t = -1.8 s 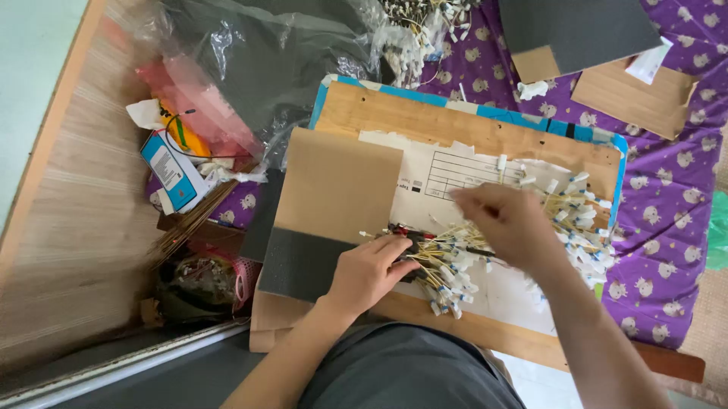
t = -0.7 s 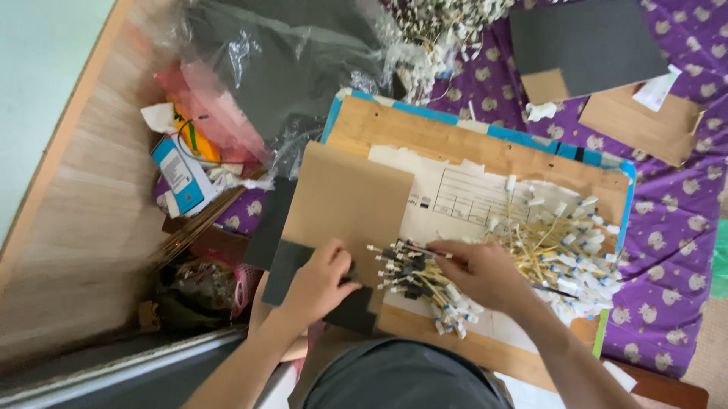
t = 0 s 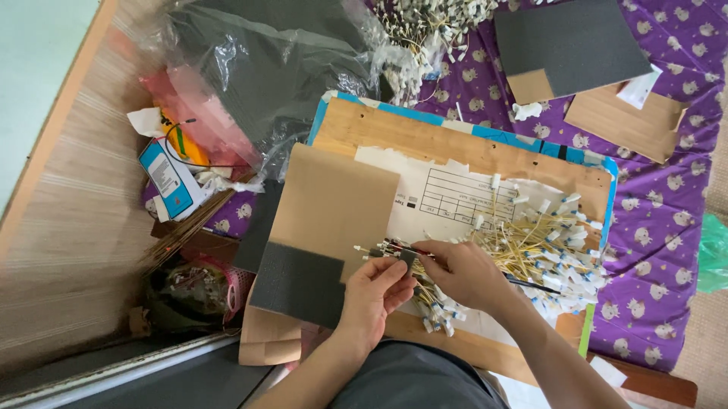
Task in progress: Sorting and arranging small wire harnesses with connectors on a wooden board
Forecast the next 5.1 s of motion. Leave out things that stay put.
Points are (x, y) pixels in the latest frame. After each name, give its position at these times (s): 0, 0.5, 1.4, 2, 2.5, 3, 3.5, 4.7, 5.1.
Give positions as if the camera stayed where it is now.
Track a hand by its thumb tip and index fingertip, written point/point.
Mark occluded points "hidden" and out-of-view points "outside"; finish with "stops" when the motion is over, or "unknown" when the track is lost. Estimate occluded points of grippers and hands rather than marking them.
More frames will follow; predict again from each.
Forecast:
small dark gray foam piece: hidden hidden hidden hidden hidden (334, 267) (331, 271) (403, 262) (409, 252)
left hand: (402, 266)/(399, 265) (403, 250)/(392, 257) (378, 229)/(395, 208) (411, 254)/(404, 237) (408, 271)/(415, 267) (327, 269)/(333, 244) (327, 281)/(333, 267) (406, 257)/(400, 262) (370, 239)/(407, 254)
right hand: (423, 257)/(412, 251) (425, 259)/(423, 250) (428, 268)/(426, 267) (437, 244)/(414, 252) (530, 197)/(521, 216) (476, 301)/(471, 299) (459, 293)/(455, 284) (421, 268)/(409, 255) (429, 273)/(423, 266)

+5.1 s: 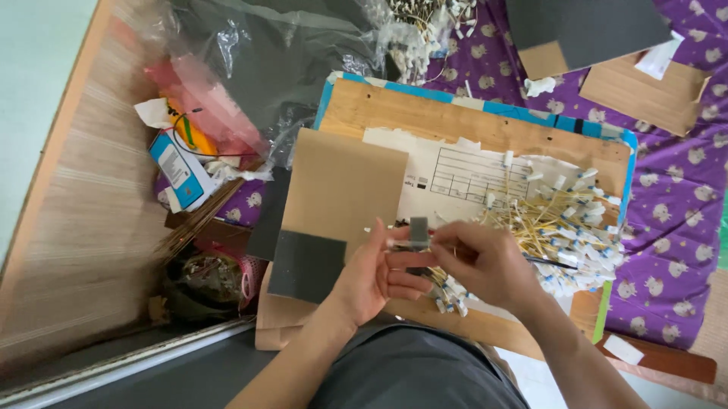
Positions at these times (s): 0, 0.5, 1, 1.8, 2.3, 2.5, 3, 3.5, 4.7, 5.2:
small dark gray foam piece: (419, 231) (423, 243) (413, 252) hidden hidden hidden hidden hidden hidden hidden
yellow wire harness with white connectors: hidden hidden hidden (526, 145) (405, 230) (414, 230) (418, 229) (420, 232) (417, 246) hidden
small dark gray foam piece: hidden hidden (332, 243) (329, 253) (328, 258) (348, 251) (411, 239) (417, 238) (396, 244) hidden
left hand: (378, 219)/(417, 233) (393, 221)/(410, 214) (417, 254)/(414, 224) (333, 264)/(342, 244) (344, 262)/(328, 256) (370, 261)/(360, 231) (412, 246)/(405, 244) (392, 231)/(413, 259) (414, 247)/(414, 237) (325, 251)/(331, 226)
right hand: (439, 251)/(434, 244) (442, 256)/(439, 255) (431, 259)/(426, 259) (529, 122)/(528, 120) (413, 233)/(407, 229) (428, 239)/(419, 231) (430, 239)/(423, 230) (440, 233)/(435, 225) (452, 224)/(445, 223) (455, 164)/(459, 163)

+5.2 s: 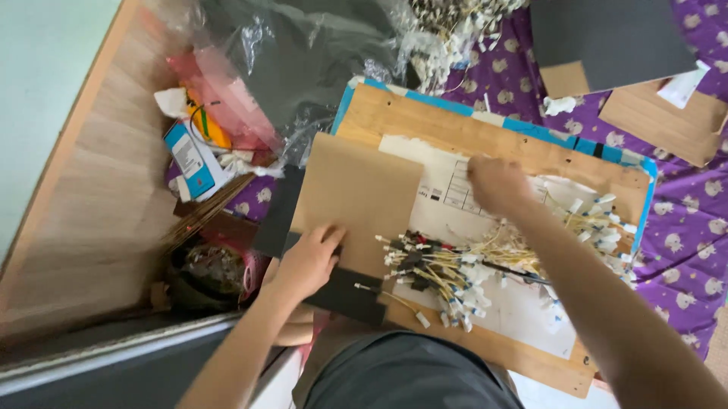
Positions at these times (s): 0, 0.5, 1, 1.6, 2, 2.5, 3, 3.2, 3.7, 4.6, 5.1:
yellow wire harness with white connectors: hidden (426, 242) (433, 242) (437, 243) (435, 240) (435, 255) (440, 268) (441, 268) (453, 262) hidden hidden
small dark gray foam piece: (332, 261) (331, 261) (430, 252) (438, 249) (435, 244) (439, 253) (445, 255) (446, 266) hidden hidden hidden
small dark gray foam piece: hidden hidden (328, 254) (328, 254) (328, 254) (328, 254) (328, 254) (328, 254) (328, 254) (317, 260) (418, 261)
left hand: (337, 256)/(346, 232) (336, 273)/(330, 260) (426, 262)/(424, 262) (428, 249)/(425, 268) (393, 222)/(441, 248) (441, 263)/(436, 231) (434, 264)/(434, 215) (446, 279)/(445, 229) (442, 271)/(449, 261) (318, 272)/(316, 262) (417, 268)/(412, 260)
right hand: (475, 179)/(479, 178) (429, 247)/(432, 242) (445, 253)/(439, 249) (451, 248)/(450, 246) (455, 243)/(453, 240) (454, 266)/(449, 260) (461, 261)/(460, 273) (461, 268)/(456, 278) (518, 232)/(514, 230) (451, 250)/(451, 245) (442, 259)/(439, 248)

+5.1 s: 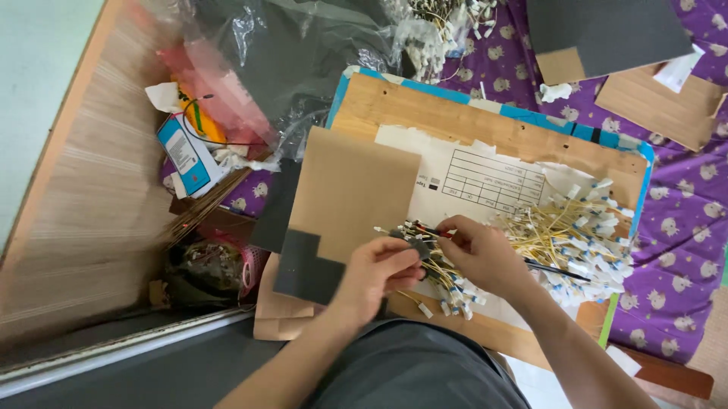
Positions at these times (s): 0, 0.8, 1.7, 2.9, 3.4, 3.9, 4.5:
yellow wire harness with white connectors: (430, 232) (432, 233) (441, 257) (425, 253) (431, 277) (417, 295) (421, 305)
small dark gray foam piece: (417, 248) (433, 238) (447, 256) (424, 253) (434, 278) (429, 291) (428, 303)
left hand: (417, 256)/(411, 248) (416, 232)/(425, 267) (445, 270)/(441, 216) (410, 257)/(409, 253) (431, 271)/(430, 272) (429, 275)/(414, 291) (423, 289)/(417, 303)
right hand: (442, 246)/(438, 236) (451, 237)/(449, 232) (458, 265)/(458, 270) (436, 261)/(432, 254) (440, 284)/(433, 281) (447, 302)/(431, 297) (455, 305)/(440, 302)

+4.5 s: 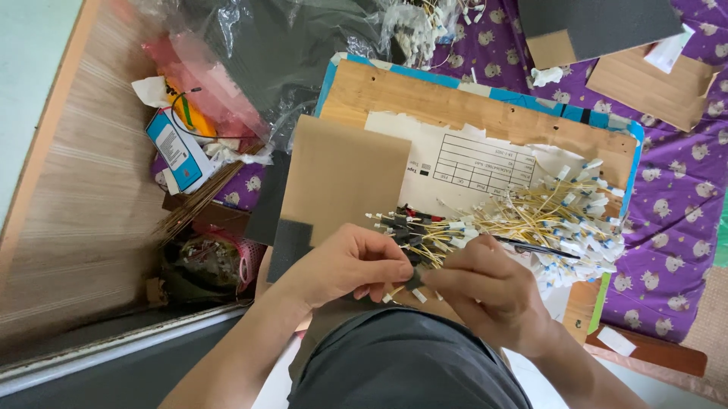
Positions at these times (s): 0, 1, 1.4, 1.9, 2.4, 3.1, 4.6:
yellow wire harness with white connectors: (409, 284) (404, 297) (405, 300) (402, 290) (405, 296) (423, 278) (413, 272)
small dark gray foam piece: (414, 279) (411, 293) (405, 303) (407, 300) (411, 301) (424, 278) (417, 273)
left hand: (412, 268)/(406, 282) (406, 283)/(412, 295) (411, 290)/(403, 300) (402, 298)/(420, 260) (396, 299)/(405, 289) (396, 282)/(401, 278) (399, 260)/(398, 254)
right hand: (442, 282)/(428, 280) (437, 295)/(424, 295) (418, 318)/(412, 316) (411, 308)/(409, 293) (415, 302)/(409, 295) (447, 267)/(417, 263) (432, 290)/(421, 269)

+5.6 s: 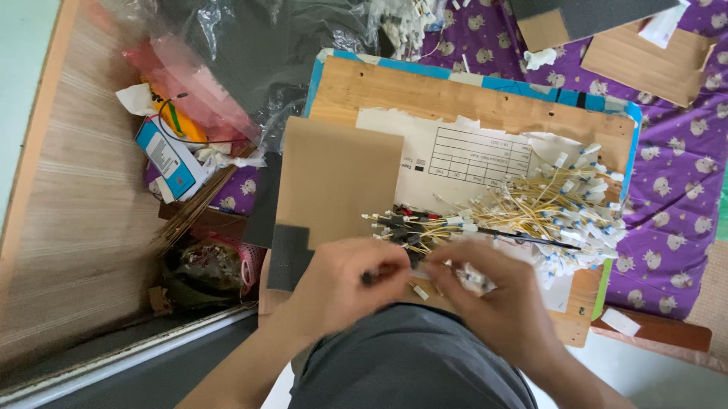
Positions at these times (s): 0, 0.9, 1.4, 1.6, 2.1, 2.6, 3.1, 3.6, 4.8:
yellow wire harness with white connectors: hidden hidden hidden hidden hidden (582, 202) (463, 210) (437, 184) (421, 216)
small dark gray foam piece: (300, 237) (300, 237) (300, 237) (300, 239) (299, 243) (297, 247) (338, 198) (370, 190) (415, 227)
yellow wire harness with white connectors: (411, 284) (396, 271) (414, 242) hidden hidden hidden hidden hidden hidden
left hand: (402, 267)/(404, 271) (376, 270)/(370, 269) (403, 234)/(406, 223) (363, 238)/(366, 227) (298, 254)/(305, 226) (306, 253)/(294, 246) (362, 216)/(340, 183) (393, 204)/(370, 179) (413, 225)/(406, 227)

